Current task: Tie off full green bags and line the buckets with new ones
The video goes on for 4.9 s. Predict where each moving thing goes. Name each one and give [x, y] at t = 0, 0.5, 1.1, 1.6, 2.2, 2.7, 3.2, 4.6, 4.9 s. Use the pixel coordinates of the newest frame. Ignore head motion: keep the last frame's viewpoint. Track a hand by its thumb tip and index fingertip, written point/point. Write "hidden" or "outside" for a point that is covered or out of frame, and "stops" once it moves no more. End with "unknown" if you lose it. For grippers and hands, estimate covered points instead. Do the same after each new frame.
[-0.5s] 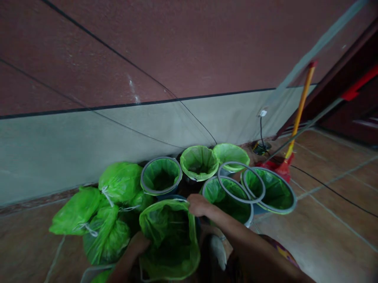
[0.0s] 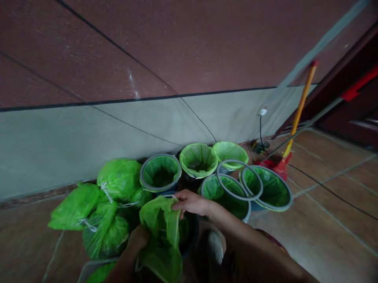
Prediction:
filled green drawstring bag: [161, 236] [167, 225] [168, 228] [168, 223] [163, 226] [167, 226] [167, 227] [163, 222] [163, 220]
right hand: [172, 213]/[173, 213] [199, 201]/[196, 200] [178, 209]/[177, 187] [182, 196]/[179, 196] [195, 200]/[192, 201] [189, 206]/[187, 193] [184, 209]/[184, 210] [183, 194]/[188, 183] [186, 195]/[185, 187]

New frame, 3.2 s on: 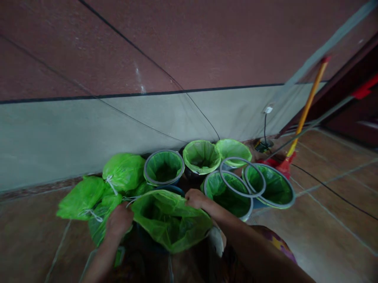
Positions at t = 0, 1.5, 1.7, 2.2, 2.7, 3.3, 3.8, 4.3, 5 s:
filled green drawstring bag: [171, 219] [167, 215] [167, 213] [167, 207] [165, 206] [169, 202] [169, 218] [169, 223] [164, 213]
left hand: [129, 207]/[133, 212] [139, 215]/[131, 212] unknown
right hand: [187, 203]/[187, 205] [186, 188]/[191, 178] [190, 190]/[188, 182] [166, 252]/[162, 226] [175, 229]/[171, 228] [179, 220]/[175, 224] [194, 203]/[203, 207] unknown

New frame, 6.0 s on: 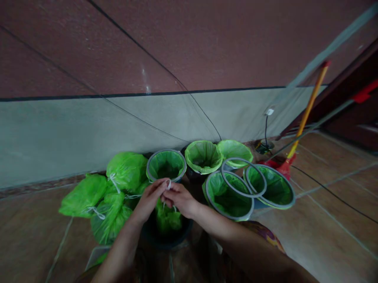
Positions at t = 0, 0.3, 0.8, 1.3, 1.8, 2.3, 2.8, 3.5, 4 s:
filled green drawstring bag: [168, 217] [173, 211] [171, 210] [169, 215] [172, 211] [172, 215] [170, 207] [171, 215] [170, 215]
left hand: [168, 184]/[171, 184] [173, 193]/[173, 199] [182, 211]/[179, 216] [171, 192]/[171, 201] [165, 201]/[173, 200] [166, 198]/[171, 196] [157, 197]/[158, 204] [173, 205]/[172, 205] [168, 195]/[166, 197]
right hand: [159, 192]/[162, 194] [177, 172]/[179, 172] [170, 177]/[166, 179] [172, 200]/[172, 198] [175, 182]/[171, 183] [171, 201]/[162, 200] [187, 190]/[184, 192] [162, 197]/[172, 201] [170, 199]/[170, 202]

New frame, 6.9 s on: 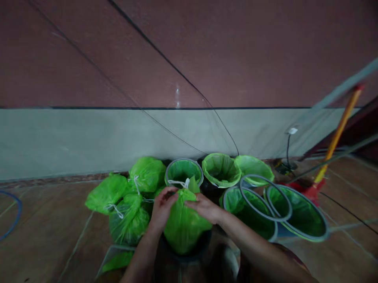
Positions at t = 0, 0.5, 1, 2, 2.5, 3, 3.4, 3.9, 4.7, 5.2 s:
filled green drawstring bag: [185, 220] [125, 202] [116, 193] stops
empty green bin liner: [118, 261] [118, 261] [118, 261] [123, 248] [126, 242] [188, 194] [205, 198] [185, 201] [193, 198] [191, 190]
left hand: [177, 195]/[176, 192] [68, 205]/[67, 204] [49, 215]/[51, 215] unknown
right hand: [180, 205]/[182, 208] [126, 162]/[120, 164] [124, 197]/[124, 202] [160, 259]/[158, 259] [168, 242]/[167, 243] [204, 189]/[199, 184] [222, 188]/[219, 182] [179, 234]/[177, 226] [228, 182]/[226, 185] [245, 179]/[233, 181]

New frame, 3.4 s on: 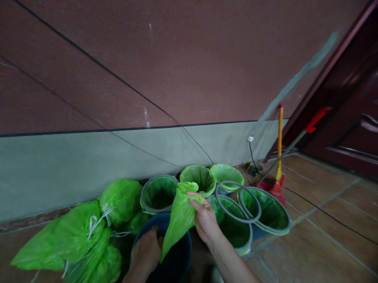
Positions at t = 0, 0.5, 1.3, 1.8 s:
empty green bin liner: [180, 214] [158, 222] [166, 217] [163, 208]
left hand: [156, 233]/[158, 230] [155, 216]/[157, 211] [131, 227]/[142, 214] [133, 213]/[131, 205]
right hand: [189, 199]/[187, 194] [145, 263]/[143, 254] [195, 193]/[196, 196] [209, 187]/[202, 191]

